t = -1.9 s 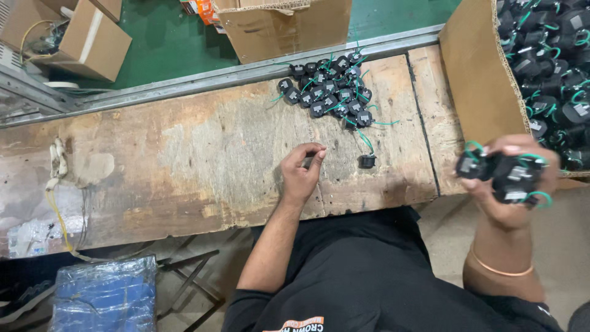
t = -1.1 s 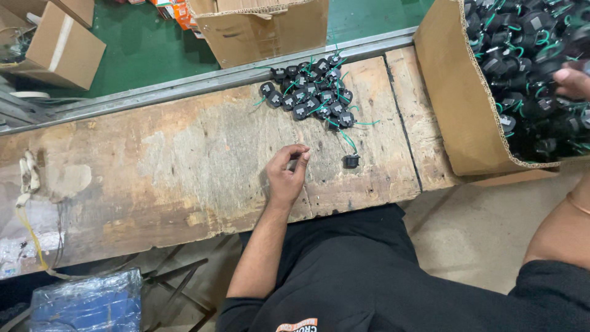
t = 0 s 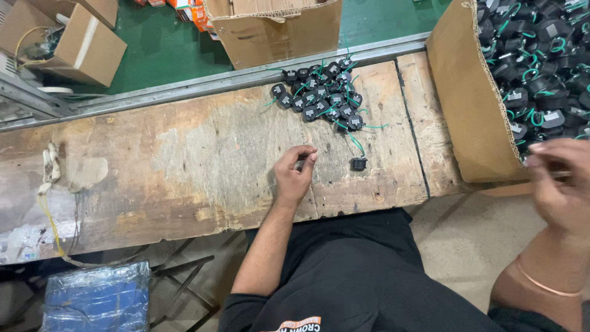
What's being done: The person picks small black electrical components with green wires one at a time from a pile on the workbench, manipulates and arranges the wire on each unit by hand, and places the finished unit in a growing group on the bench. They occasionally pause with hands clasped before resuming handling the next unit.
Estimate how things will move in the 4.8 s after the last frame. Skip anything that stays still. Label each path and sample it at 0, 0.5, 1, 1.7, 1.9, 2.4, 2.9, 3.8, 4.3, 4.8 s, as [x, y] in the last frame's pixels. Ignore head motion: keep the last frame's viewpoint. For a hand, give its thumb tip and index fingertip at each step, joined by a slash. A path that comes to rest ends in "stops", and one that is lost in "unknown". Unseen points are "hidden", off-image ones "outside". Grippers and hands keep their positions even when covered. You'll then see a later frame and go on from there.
black component with green wire: [358, 164] [358, 165] [352, 179] [344, 181] [339, 184] [340, 177] [350, 184] [351, 180] hidden hidden
black component with green wire: [341, 125] [341, 125] [341, 125] [341, 125] [341, 125] [341, 125] [341, 125] [334, 127] [349, 173] [351, 177]
left hand: [315, 154]/[312, 151] [315, 155]/[312, 152] [325, 163]/[320, 150] [333, 181]/[337, 171] [332, 181]/[340, 174] [335, 176]/[333, 169] [337, 164]/[334, 156] [325, 141]/[332, 137] [343, 163]/[344, 161] [338, 167]/[340, 159]
right hand: [531, 163]/[534, 155] [356, 184]/[361, 158] [346, 189]/[359, 178] [335, 188]/[346, 172] [332, 192]/[345, 168] [338, 186]/[349, 167] [337, 187]/[347, 172] [339, 181]/[341, 171] [340, 181]/[344, 160] [340, 185]/[342, 166]

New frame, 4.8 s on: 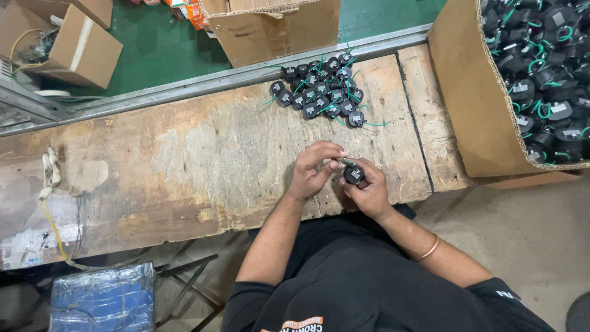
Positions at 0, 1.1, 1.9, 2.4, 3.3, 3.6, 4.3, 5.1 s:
black component with green wire: [333, 110] [333, 110] [333, 110] [310, 135] [350, 179] [352, 181] [353, 182] [358, 190]
left hand: [340, 164]/[342, 156] [338, 171]/[342, 167] [338, 139]/[338, 129] [309, 127]/[310, 118] [334, 167]/[344, 162] [340, 176]/[346, 168] [341, 178]/[346, 170] [339, 170]/[346, 169]
right hand: [343, 182]/[343, 163] [344, 182]/[346, 164] [343, 180]/[352, 167] [345, 175]/[349, 156] [344, 193]/[345, 170] [343, 194]/[348, 172] [346, 196]/[349, 171] [344, 192]/[364, 181]

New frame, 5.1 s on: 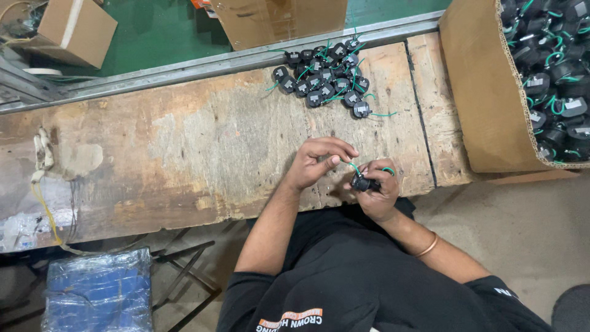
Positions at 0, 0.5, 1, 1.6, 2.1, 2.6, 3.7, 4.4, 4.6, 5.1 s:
black component with green wire: [360, 183] [357, 185] [358, 188] [351, 177] [370, 163] [367, 166] [361, 170] [374, 177] [377, 173] [373, 177]
black component with green wire: [361, 109] [361, 109] [361, 109] [361, 109] [361, 109] [361, 109] [361, 109] [344, 128] [339, 133] [356, 169]
left hand: [341, 161]/[347, 161] [341, 158]/[347, 161] [340, 161]/[346, 163] [335, 149]/[340, 151] [336, 148]/[339, 139] [337, 148]/[340, 140] [351, 157]/[343, 151] [345, 134]/[351, 118] [348, 141]/[341, 123] [357, 157]/[354, 143]
right hand: [344, 184]/[365, 173] [344, 184]/[365, 177] [340, 195]/[364, 178] [348, 191]/[344, 175] [386, 154]/[357, 176] [382, 159]/[353, 174] [344, 174]/[358, 161] [351, 172]/[361, 162] [352, 167]/[364, 148] [349, 179]/[353, 160]

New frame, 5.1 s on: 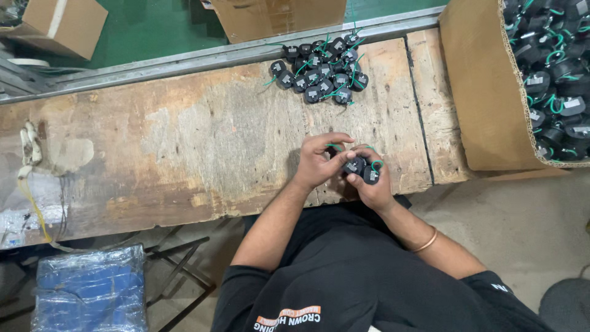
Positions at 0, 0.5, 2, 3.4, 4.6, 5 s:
black component with green wire: [371, 174] [370, 181] [366, 188] [369, 176] [379, 174] [379, 173]
left hand: [354, 154]/[351, 140] [334, 150]/[341, 149] [339, 138]/[342, 142] [350, 160]/[351, 152] [339, 134]/[337, 128] [343, 137]/[341, 129]
right hand: [346, 176]/[350, 157] [349, 192]/[347, 168] [337, 183]/[361, 169] [344, 177]/[350, 160] [363, 178]/[358, 154] [360, 176]/[360, 152]

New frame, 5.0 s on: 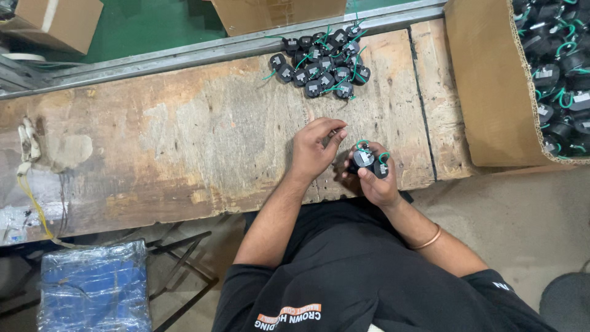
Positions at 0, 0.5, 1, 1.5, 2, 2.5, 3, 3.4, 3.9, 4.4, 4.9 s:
black component with green wire: [313, 89] [313, 89] [313, 89] [313, 89] [313, 89] [313, 89] [313, 89] [318, 90] [320, 128] [354, 152] [349, 160]
left hand: [344, 132]/[343, 124] [345, 132]/[344, 124] [346, 134]/[345, 127] [344, 131]/[343, 124] [320, 136]/[330, 141] [332, 126]/[329, 118] [335, 125]/[333, 106] [332, 120]/[331, 94] [318, 118]/[317, 105] [354, 145]/[360, 139] [352, 149]/[346, 141]
right hand: [362, 172]/[361, 147] [360, 173]/[359, 149] [363, 171]/[357, 149] [356, 173]/[356, 152] [359, 173]/[358, 153] [364, 174]/[372, 151] [531, 104]/[562, 82] [533, 105]/[559, 88] [338, 166]/[343, 129] [342, 161]/[343, 149] [338, 164]/[340, 151]

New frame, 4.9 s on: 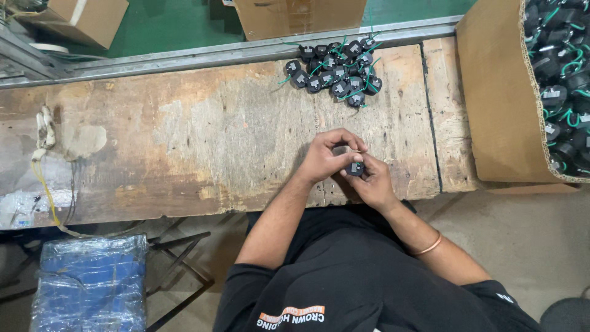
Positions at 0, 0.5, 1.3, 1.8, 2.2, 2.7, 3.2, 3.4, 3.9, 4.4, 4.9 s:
black component with green wire: [339, 89] [339, 89] [359, 155] [356, 159] [362, 163] [374, 156] [362, 164] [368, 161] [367, 163] [372, 167] [372, 164]
black component with green wire: [355, 99] [355, 99] [355, 99] [355, 99] [355, 99] [321, 121] [349, 161] [355, 156] stops
left hand: [358, 157]/[353, 149] [344, 115]/[344, 91] [355, 141]/[360, 138] [364, 158]/[353, 148] [354, 126]/[353, 99] [325, 109]/[324, 101] [359, 145]/[357, 141] [356, 142]/[360, 138] [359, 149]/[350, 143] [359, 149]/[363, 138] [359, 148]/[362, 138]
right hand: [343, 171]/[346, 159] [342, 174]/[344, 157] [347, 163]/[348, 147] [345, 168]/[349, 153] [347, 169]/[354, 152] [357, 159]/[362, 143] [343, 170]/[351, 149] [351, 167]/[356, 147] [350, 166]/[359, 148] [353, 170]/[365, 155] [351, 168]/[363, 151]

